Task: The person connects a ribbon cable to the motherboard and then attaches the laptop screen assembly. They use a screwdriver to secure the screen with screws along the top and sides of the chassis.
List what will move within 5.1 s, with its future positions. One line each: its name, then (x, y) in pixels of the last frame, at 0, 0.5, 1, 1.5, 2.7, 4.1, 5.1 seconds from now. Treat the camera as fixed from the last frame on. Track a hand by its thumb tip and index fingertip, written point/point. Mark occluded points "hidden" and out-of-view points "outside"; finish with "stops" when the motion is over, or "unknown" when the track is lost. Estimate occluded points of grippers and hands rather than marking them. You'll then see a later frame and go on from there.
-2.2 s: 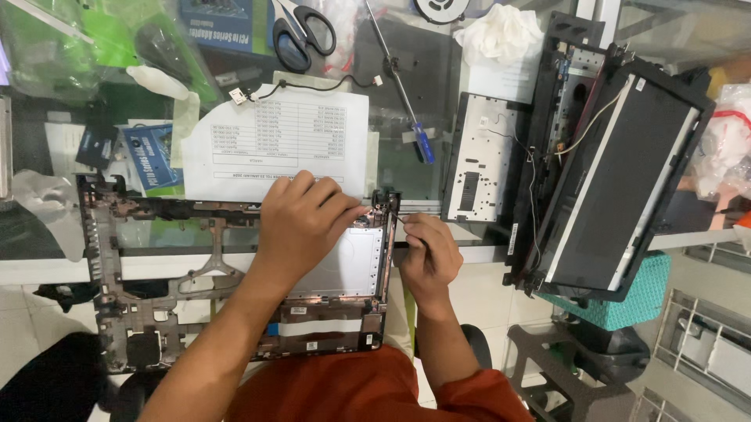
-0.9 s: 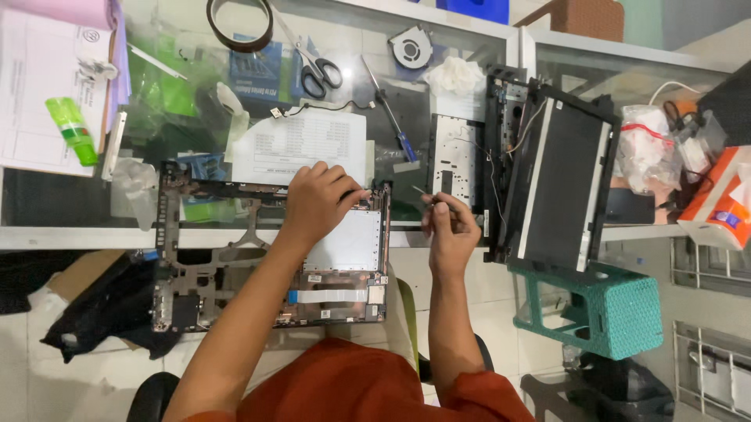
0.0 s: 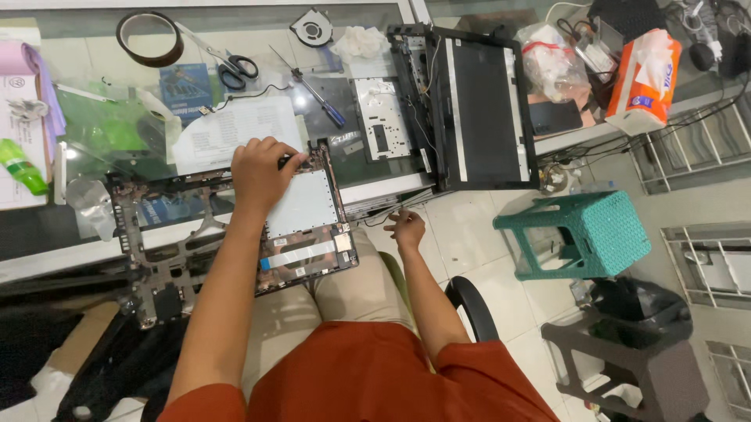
small thin black tool: (400, 216) (403, 226) (407, 237) (347, 102) (328, 92) (328, 92) (335, 82)
left hand: (303, 158)/(294, 157) (304, 154)/(294, 155) (301, 157)/(292, 158) (296, 157)/(288, 158) (291, 161)/(278, 162) stops
right hand: (404, 212)/(399, 213) (405, 217)/(405, 219) (406, 239)/(409, 231) (351, 108)/(353, 106) (328, 142)/(331, 147) (384, 204)/(378, 221) (341, 93)/(341, 87)

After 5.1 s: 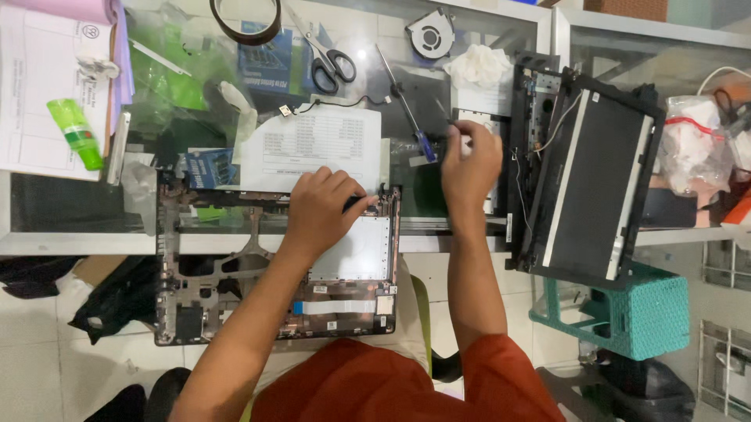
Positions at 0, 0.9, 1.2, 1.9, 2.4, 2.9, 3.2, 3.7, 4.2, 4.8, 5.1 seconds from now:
laptop bottom chassis: (278, 264) (275, 240) (274, 239) (275, 241) (276, 242) (283, 250) (282, 261) (284, 261) (287, 255) (315, 379) (351, 415)
small thin black tool: (447, 115) (417, 195) (416, 195) (416, 194) (430, 176) (446, 172) hidden hidden hidden (444, 209) (444, 209)
left hand: (373, 199)/(360, 194) (372, 188)/(361, 188) (371, 187)/(360, 188) (371, 188)/(359, 188) (374, 190)/(364, 188) (385, 200)/(367, 189) (357, 174)/(363, 167) (361, 187)/(364, 183) (388, 201)/(361, 195) (472, 335)/(431, 324) (510, 394)/(461, 380)
right hand: (452, 131)/(455, 126) (423, 190)/(423, 191) (422, 190)/(422, 189) (424, 188)/(421, 188) (450, 184)/(449, 180) (438, 180)/(439, 168) (435, 172)/(442, 159) (439, 160)/(446, 155) (427, 213)/(432, 200) (477, 328)/(468, 300) (505, 373)/(499, 347)

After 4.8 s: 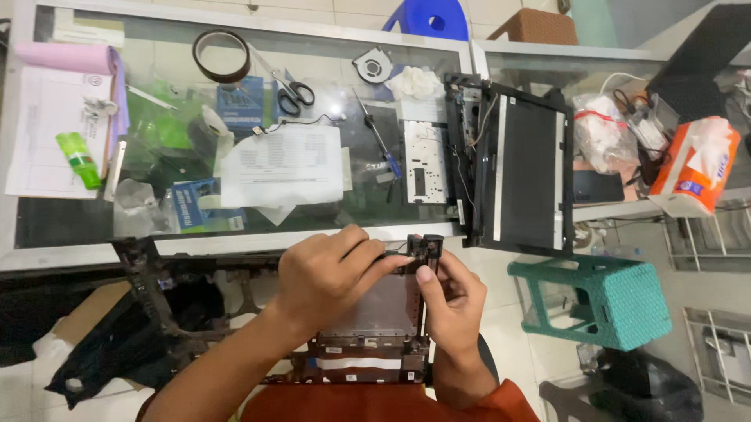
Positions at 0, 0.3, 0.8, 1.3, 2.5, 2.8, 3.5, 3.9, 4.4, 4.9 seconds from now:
laptop bottom chassis: (287, 319) (318, 336) (337, 362) (336, 379) (319, 390) (319, 391) (319, 390) (317, 388) (313, 379) (315, 364)
left hand: (410, 258)/(377, 255) (439, 290)/(402, 289) (457, 328)/(420, 316) (457, 344)/(420, 335) (452, 355)/(405, 352) (453, 353)/(403, 353) (455, 354)/(409, 346) (451, 352)/(405, 349) (440, 330)/(409, 326) (425, 297)/(399, 297)
right hand: (423, 268)/(416, 251) (447, 296)/(443, 280) (462, 329)/(460, 301) (460, 341)/(459, 314) (459, 344)/(451, 320) (458, 343)/(451, 318) (461, 348)/(452, 322) (459, 344)/(448, 321) (451, 333)/(447, 311) (443, 300)/(434, 295)

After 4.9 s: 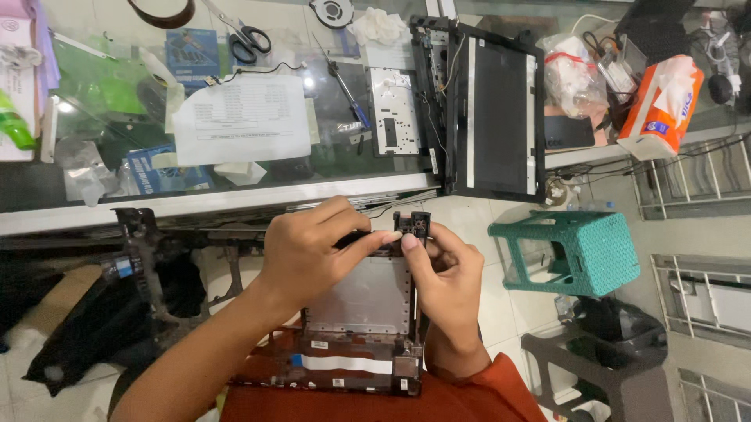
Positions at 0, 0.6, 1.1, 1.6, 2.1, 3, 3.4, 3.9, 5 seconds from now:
laptop bottom chassis: (282, 307) (246, 273) (255, 209) (247, 206) (247, 207) (248, 193) (245, 191) (257, 199) (288, 258)
left hand: (391, 232)/(364, 234) (334, 185)/(311, 186) (319, 131)/(303, 136) (233, 127)/(229, 134) (316, 152)/(308, 125) (328, 158)/(319, 131) (325, 152)/(320, 130) (340, 155)/(342, 129) (378, 221)/(381, 189)
right hand: (412, 238)/(402, 233) (349, 198)/(350, 178) (359, 201)/(356, 195) (359, 200)/(358, 194) (360, 187)/(360, 187) (350, 154)/(357, 133) (340, 145)/(338, 136) (367, 157)/(364, 152) (411, 219)/(411, 202)

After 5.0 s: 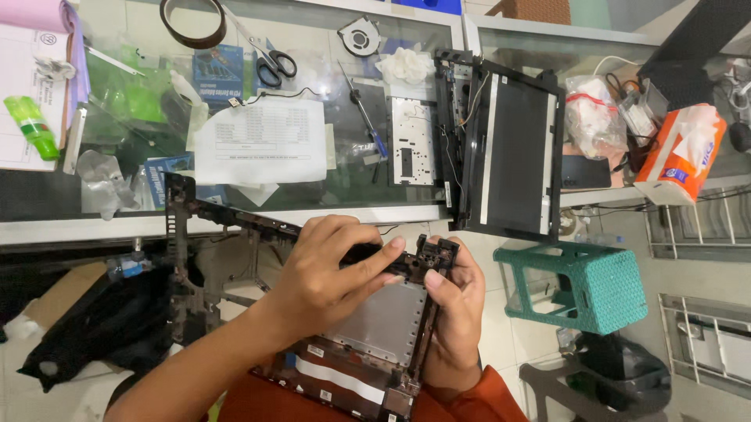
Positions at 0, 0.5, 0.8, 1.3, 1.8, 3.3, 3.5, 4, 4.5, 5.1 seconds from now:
laptop bottom chassis: (299, 305) (297, 327) (290, 332) (308, 330) (331, 321) (274, 219) (283, 217) (261, 208) (296, 198) (289, 205)
left hand: (394, 273)/(400, 244) (398, 291)/(405, 259) (372, 279)/(384, 268) (68, 285)/(133, 272) (179, 309)/(187, 256) (147, 224)/(134, 211) (169, 227)/(156, 210) (131, 219)/(126, 210) (179, 200)/(171, 187) (177, 225)/(161, 213)
right hand: (427, 273)/(427, 251) (438, 285)/(433, 260) (435, 283)/(422, 261) (441, 267)/(409, 248) (466, 242)/(450, 221) (382, 208)/(382, 196) (383, 207)/(387, 193) (369, 196)/(371, 179) (394, 196)/(397, 181) (388, 204)/(395, 186)

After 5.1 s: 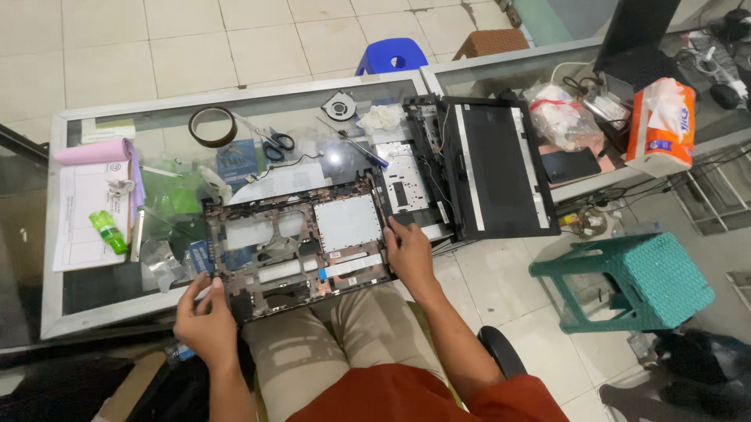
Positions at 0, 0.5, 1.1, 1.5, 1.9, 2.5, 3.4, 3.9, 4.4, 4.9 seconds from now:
laptop bottom chassis: (303, 250) (304, 248) (299, 251) (294, 260) (302, 268) (309, 283) (300, 272) (296, 270) (300, 270) (303, 269)
black laptop screen assembly: (499, 168) (494, 168) (489, 168) (500, 158) (520, 110) (317, 163) (300, 148) (297, 143) (294, 149) (293, 139)
left hand: (216, 283)/(203, 276) (222, 285)/(212, 277) (297, 294)/(288, 288) (291, 304)/(283, 298) (294, 315)/(287, 307) (298, 312)/(290, 304) (295, 317)/(292, 306) (295, 318)/(290, 306) (299, 317)/(295, 306) (303, 317)/(295, 304)
right hand: (387, 231)/(390, 216) (529, 178)/(546, 177) (529, 166)/(548, 177) (545, 155)/(549, 163) (584, 104)/(597, 114) (334, 141)/(340, 125) (299, 124)/(310, 112) (298, 119)/(311, 107) (300, 129)/(315, 117) (288, 107)/(292, 94)

